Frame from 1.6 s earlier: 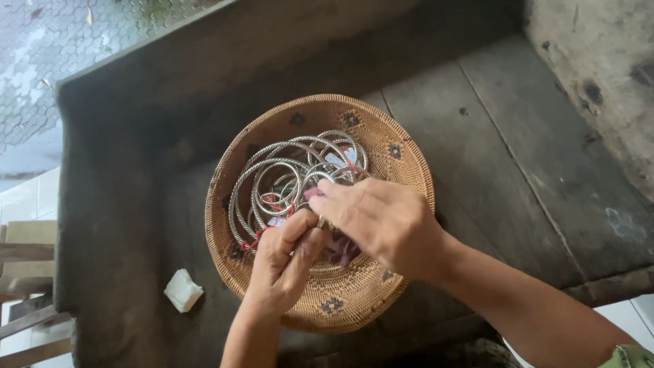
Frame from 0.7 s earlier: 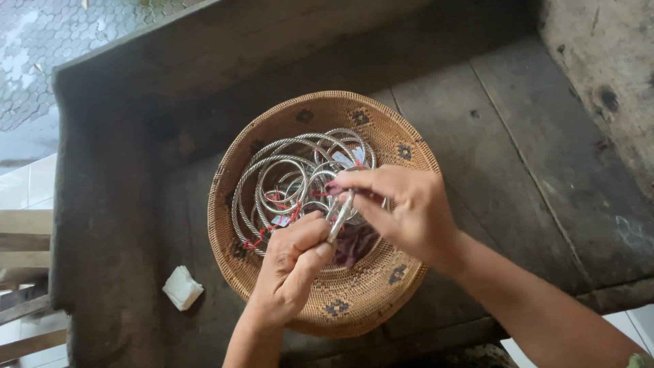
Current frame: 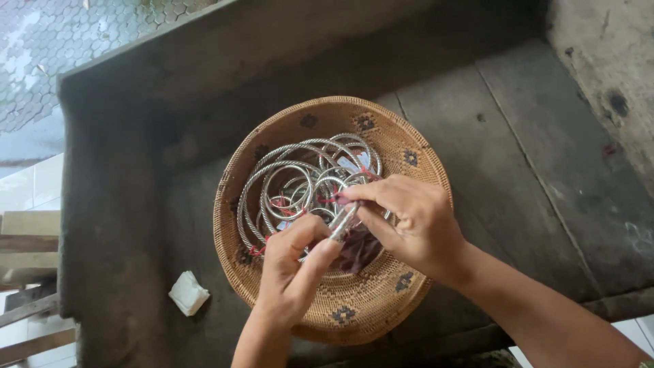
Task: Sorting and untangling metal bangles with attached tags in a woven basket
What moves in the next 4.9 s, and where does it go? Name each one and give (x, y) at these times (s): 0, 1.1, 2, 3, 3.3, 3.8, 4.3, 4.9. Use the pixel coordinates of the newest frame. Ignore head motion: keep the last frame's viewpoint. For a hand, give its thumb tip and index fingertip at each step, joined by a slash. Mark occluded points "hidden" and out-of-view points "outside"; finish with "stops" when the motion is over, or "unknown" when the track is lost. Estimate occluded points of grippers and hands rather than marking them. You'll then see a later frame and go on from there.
small purple polishing cloth: (343, 198) (344, 195) (344, 196) (325, 219) (344, 198) (341, 195) (335, 205) (348, 193)
left hand: (331, 241)/(331, 260) (342, 242)/(338, 258) (332, 250)/(331, 271) (339, 249)/(337, 264) (336, 251)/(325, 271) (334, 254)/(329, 276) (337, 254)/(322, 273) (347, 251)/(357, 260)
right hand: (353, 206)/(344, 195) (353, 223)/(339, 206) (357, 206)/(345, 190) (346, 254)/(329, 231) (362, 204)/(343, 188) (361, 204)/(345, 187) (361, 230)/(338, 208) (364, 197)/(350, 186)

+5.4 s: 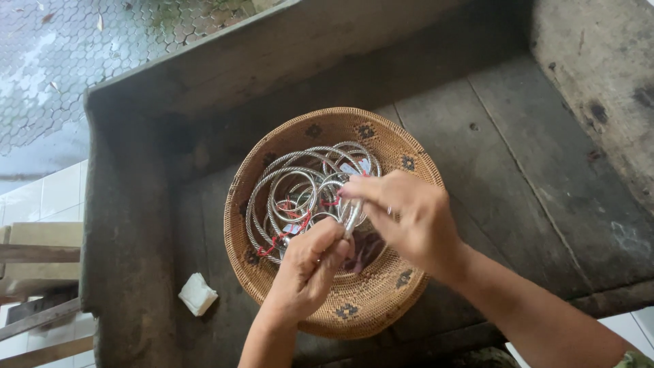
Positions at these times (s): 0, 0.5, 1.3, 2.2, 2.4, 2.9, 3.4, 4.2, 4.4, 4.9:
small purple polishing cloth: (342, 193) (344, 193) (347, 195) (339, 196) (328, 205) (336, 192) (340, 200) (343, 199) (335, 215) (349, 198)
left hand: (344, 243)/(342, 261) (344, 242)/(351, 263) (344, 245)/(353, 259) (344, 240)/(343, 262) (338, 235)/(341, 251) (335, 242)/(336, 263) (333, 254)/(327, 269) (338, 255)/(347, 270) (336, 262)/(346, 271) (334, 238)/(345, 257)
right hand: (359, 204)/(345, 191) (363, 206)/(344, 194) (361, 200)/(347, 191) (356, 212)/(340, 195) (352, 235)/(328, 208) (356, 206)/(340, 189) (350, 209)/(337, 199) (348, 208)/(337, 198) (343, 214)/(331, 214) (356, 206)/(346, 188)

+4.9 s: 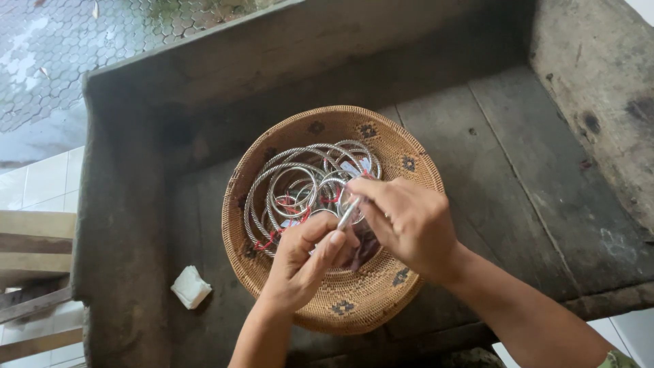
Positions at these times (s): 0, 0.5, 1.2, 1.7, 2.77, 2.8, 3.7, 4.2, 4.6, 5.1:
thick silver bangle: (348, 215) (347, 212) (338, 224) (333, 213) (328, 207) (329, 208) (350, 217) (343, 218) (348, 212) (351, 207)
small purple polishing cloth: (354, 194) (348, 196) (339, 199) (350, 207) (365, 171) (366, 170) (368, 190) (357, 205) (369, 189) (369, 185)
left hand: (339, 233)/(347, 253) (335, 234)/(334, 264) (337, 234)/(329, 259) (315, 241)/(320, 265) (296, 200)/(311, 220) (299, 200)/(311, 221) (323, 213)/(339, 224) (327, 216)/(341, 224) (317, 223)/(332, 244) (333, 228)/(338, 241)
right hand: (361, 202)/(351, 184) (351, 201)/(347, 191) (350, 225)/(335, 201) (336, 222)/(331, 230) (374, 174)/(351, 161) (372, 175)/(348, 163) (364, 191)/(351, 205) (354, 206)/(337, 207) (368, 192)/(349, 196) (346, 227)/(325, 199)

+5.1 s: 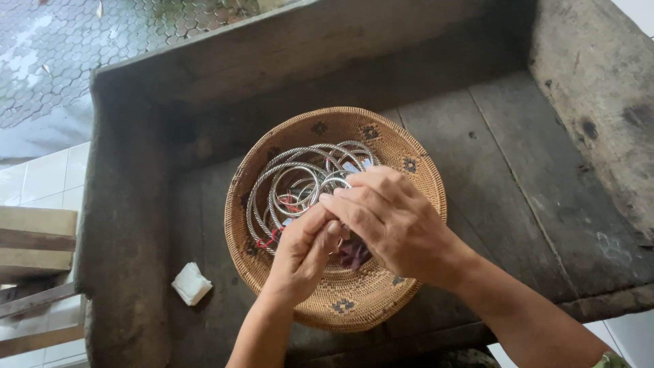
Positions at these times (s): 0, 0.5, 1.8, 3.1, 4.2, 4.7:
thick silver bangle: (355, 206) (358, 201) (345, 218) (342, 236) (354, 237) (334, 226)
small purple polishing cloth: (373, 185) (373, 181) (352, 205) (333, 214) (348, 217) (373, 178)
left hand: (338, 226)/(341, 239) (325, 218)/(346, 225) (351, 252)/(345, 185) (350, 264)/(351, 202) (367, 265)/(355, 200) (345, 271)/(334, 184)
right hand: (350, 226)/(330, 198) (367, 188)/(348, 191) (348, 213)/(349, 203) (343, 218)/(341, 223) (344, 219)/(350, 221) (372, 188)/(373, 181)

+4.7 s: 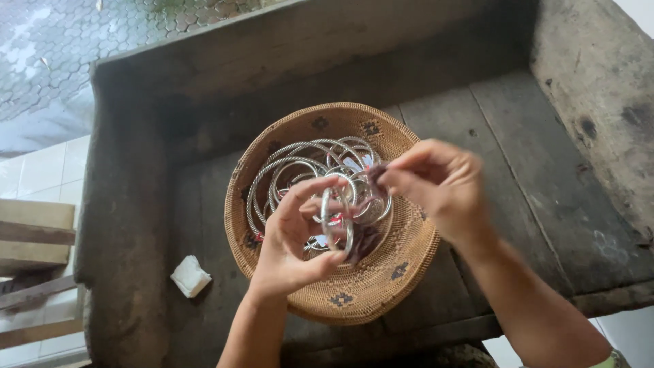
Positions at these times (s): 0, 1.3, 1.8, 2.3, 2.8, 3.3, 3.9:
thick silver bangle: (335, 222) (339, 232) (349, 215) (343, 223) (346, 226) stops
small purple polishing cloth: (375, 175) (349, 208) (365, 191) (350, 208) (350, 210) (346, 216) (350, 216)
left hand: (345, 266)/(335, 180) (341, 256)/(352, 205) (361, 250)/(358, 195) (364, 268)/(343, 181) (363, 271)/(347, 199) (356, 278)/(348, 209) (363, 261)/(343, 194)
right hand: (373, 184)/(375, 178) (350, 215)/(350, 215) (359, 200)/(365, 183) (344, 213)/(352, 200) (346, 207)/(348, 209) (348, 213)/(345, 214) (347, 219)/(345, 217)

